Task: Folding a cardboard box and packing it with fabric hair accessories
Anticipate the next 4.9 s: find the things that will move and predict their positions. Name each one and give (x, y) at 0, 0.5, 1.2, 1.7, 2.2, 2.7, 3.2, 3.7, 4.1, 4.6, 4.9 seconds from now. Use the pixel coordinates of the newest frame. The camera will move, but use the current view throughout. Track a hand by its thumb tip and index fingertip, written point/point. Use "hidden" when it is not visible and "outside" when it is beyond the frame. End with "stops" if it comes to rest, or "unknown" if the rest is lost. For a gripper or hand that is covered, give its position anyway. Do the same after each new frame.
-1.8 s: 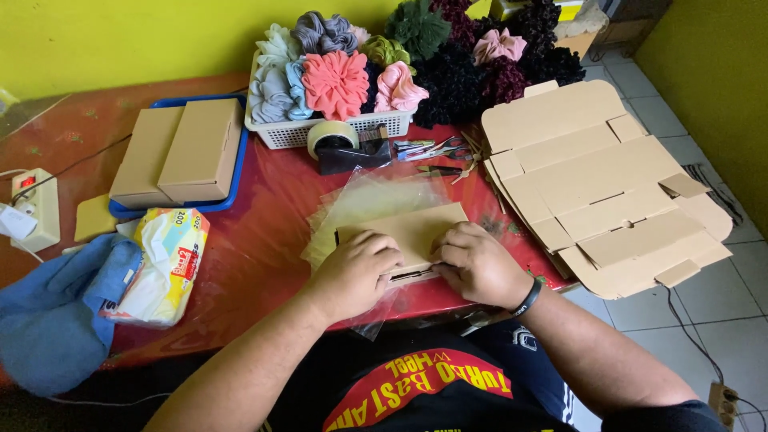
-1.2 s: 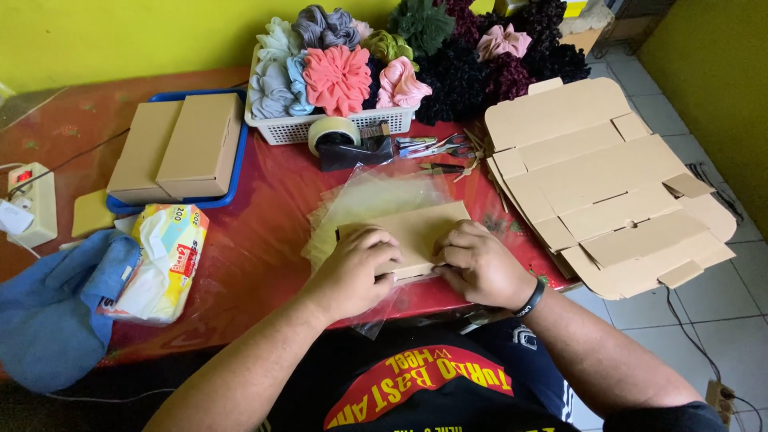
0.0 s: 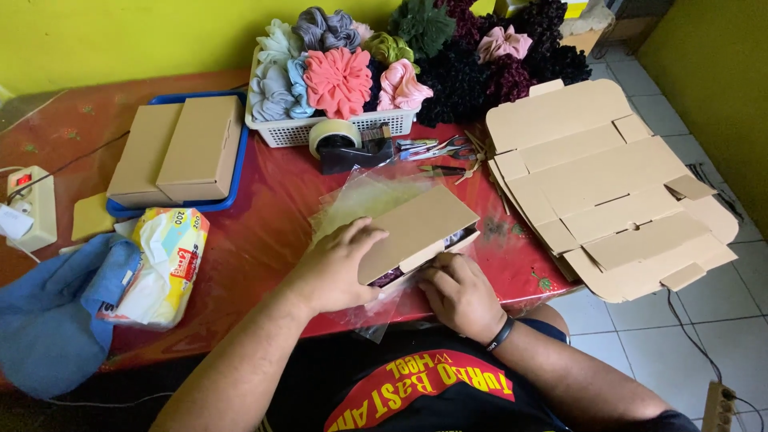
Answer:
small brown cardboard box: (414, 236) (411, 231) (413, 225) (398, 204) (400, 216) (397, 216) (409, 235) (410, 227) stops
left hand: (378, 298)/(382, 233) (380, 286)/(381, 232) (376, 291)/(380, 224) (346, 211)/(356, 184) (370, 225)/(355, 198) (370, 246)/(351, 195) (341, 283)/(353, 212) (380, 274)/(343, 211) (374, 263)/(359, 217) stops
right hand: (422, 279)/(422, 272) (419, 275)/(417, 269) (421, 270)/(436, 244) (436, 231)/(457, 173) (443, 217)/(441, 199) (440, 221)/(443, 207) (427, 267)/(430, 256) (445, 250)/(449, 240) (438, 262)/(440, 252) (436, 261)/(435, 248) (433, 258)/(431, 253)

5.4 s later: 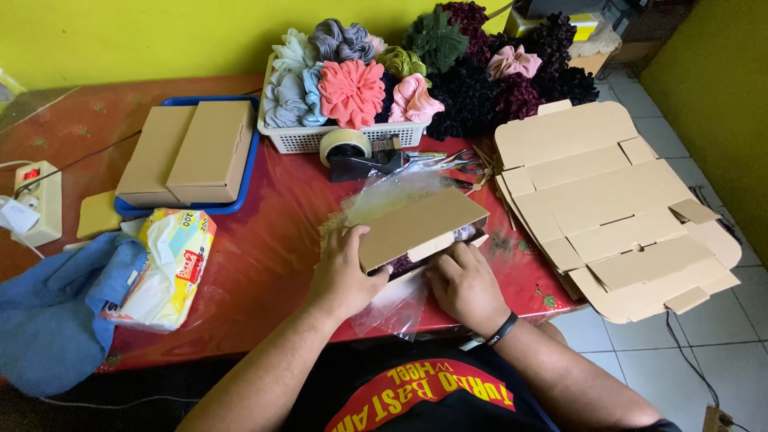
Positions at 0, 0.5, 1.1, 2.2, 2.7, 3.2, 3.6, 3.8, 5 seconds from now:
left hand: (385, 273)/(367, 228) (385, 272)/(365, 227) (386, 270)/(367, 227) (385, 267)/(363, 223) (386, 267)/(363, 222) (387, 265)/(364, 220) (384, 266)/(362, 221) (379, 267)/(363, 220) (409, 260)/(405, 235)
right hand: (430, 270)/(434, 266) (436, 272)/(435, 264) (427, 267)/(437, 269) (435, 262)/(438, 256) (432, 260)/(435, 254) (433, 263)/(440, 262) (443, 275)/(437, 262) (470, 253)/(462, 236) (441, 249)/(441, 240)

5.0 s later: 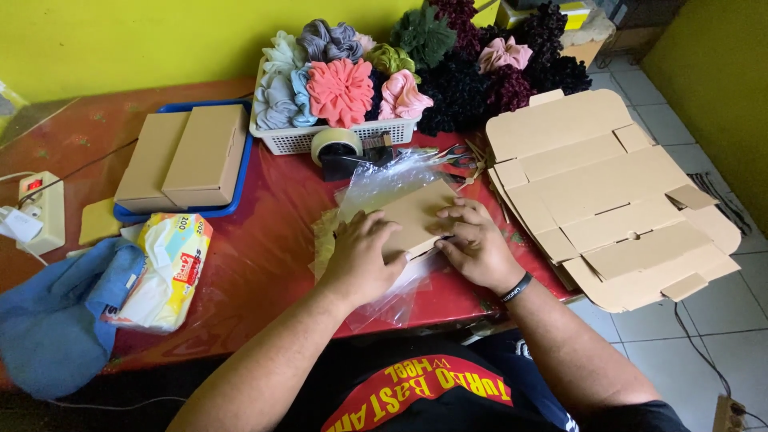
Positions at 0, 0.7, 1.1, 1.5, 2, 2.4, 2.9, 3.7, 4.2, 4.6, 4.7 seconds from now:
left hand: (403, 254)/(399, 230) (399, 260)/(395, 240) (400, 258)/(395, 236) (398, 257)/(397, 236) (397, 259)/(396, 236) (394, 257)/(393, 235) (393, 256)/(398, 238) (392, 261)/(394, 249) (393, 253)/(398, 249) (392, 248)/(391, 255) (392, 247)/(391, 254)

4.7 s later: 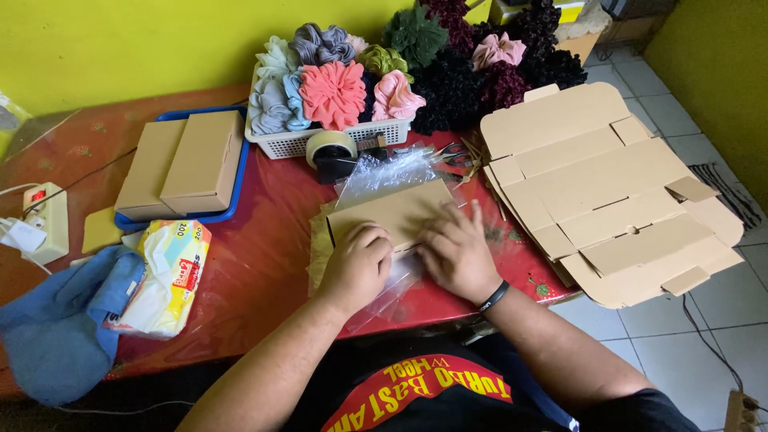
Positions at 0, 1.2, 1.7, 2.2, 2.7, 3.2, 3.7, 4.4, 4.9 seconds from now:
small brown cardboard box: (394, 222) (394, 224) (397, 226) (395, 224) (396, 217) (390, 208) (370, 215) (373, 240) (371, 233)
left hand: (388, 248)/(387, 255) (385, 264)/(402, 235) (366, 247)/(345, 208) (364, 251)/(340, 210) (354, 221)/(324, 208) (340, 215)/(332, 211) (341, 228)/(320, 189) (374, 274)/(351, 214) (367, 256)/(337, 216)
right hand: (417, 246)/(420, 236) (418, 261)/(408, 244) (448, 215)/(453, 195) (444, 217)/(449, 206) (466, 217)/(470, 197) (449, 198)/(453, 166) (427, 214)/(420, 193) (402, 265)/(387, 210) (396, 263)/(387, 203)

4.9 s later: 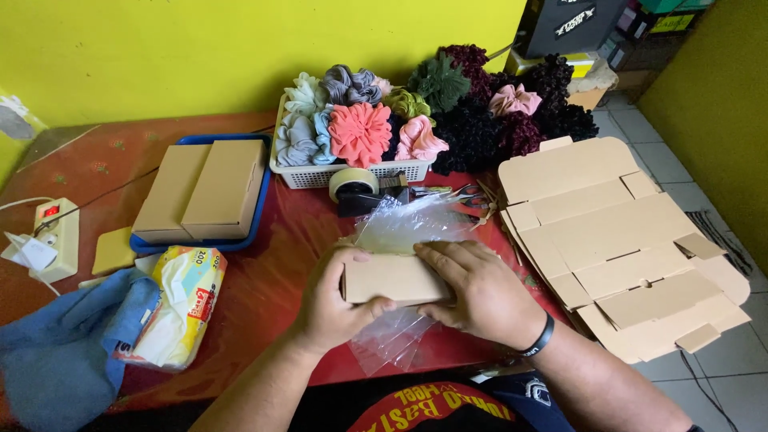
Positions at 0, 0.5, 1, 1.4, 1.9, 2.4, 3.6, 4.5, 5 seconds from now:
small brown cardboard box: (398, 278) (412, 277) (417, 278) (416, 287) (437, 278) (418, 278) (372, 202) (404, 245) (410, 266)
left hand: (394, 301)/(365, 258) (369, 274)/(350, 243) (357, 276)/(348, 254) (342, 299)/(339, 262) (385, 307)/(356, 250) (431, 300)/(420, 259) (335, 254)/(325, 224) (381, 251)/(373, 216) (367, 266)/(352, 244)
right hand: (421, 310)/(416, 250) (465, 274)/(475, 230) (490, 274)/(489, 241) (491, 286)/(486, 257) (517, 285)/(515, 267) (475, 296)/(480, 280) (472, 287)/(466, 246) (451, 271)/(444, 230) (392, 276)/(402, 239)

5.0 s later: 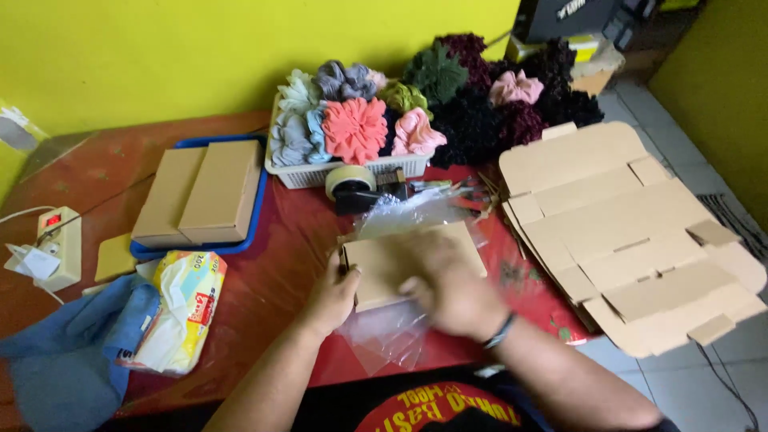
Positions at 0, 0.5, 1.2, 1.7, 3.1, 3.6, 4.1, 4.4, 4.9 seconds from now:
left hand: (367, 267)/(351, 243) (359, 277)/(341, 246) (422, 294)/(411, 255) (354, 285)/(326, 250) (406, 298)/(398, 256) (393, 297)/(375, 254) (350, 285)/(332, 253) (381, 291)/(359, 243) (397, 295)/(387, 249)
right hand: (392, 277)/(401, 237) (459, 256)/(464, 226) (417, 297)/(420, 248) (482, 262)/(484, 229) (423, 303)/(418, 250) (446, 283)/(452, 237) (475, 269)/(472, 239) (451, 285)/(473, 233) (424, 294)/(419, 243)

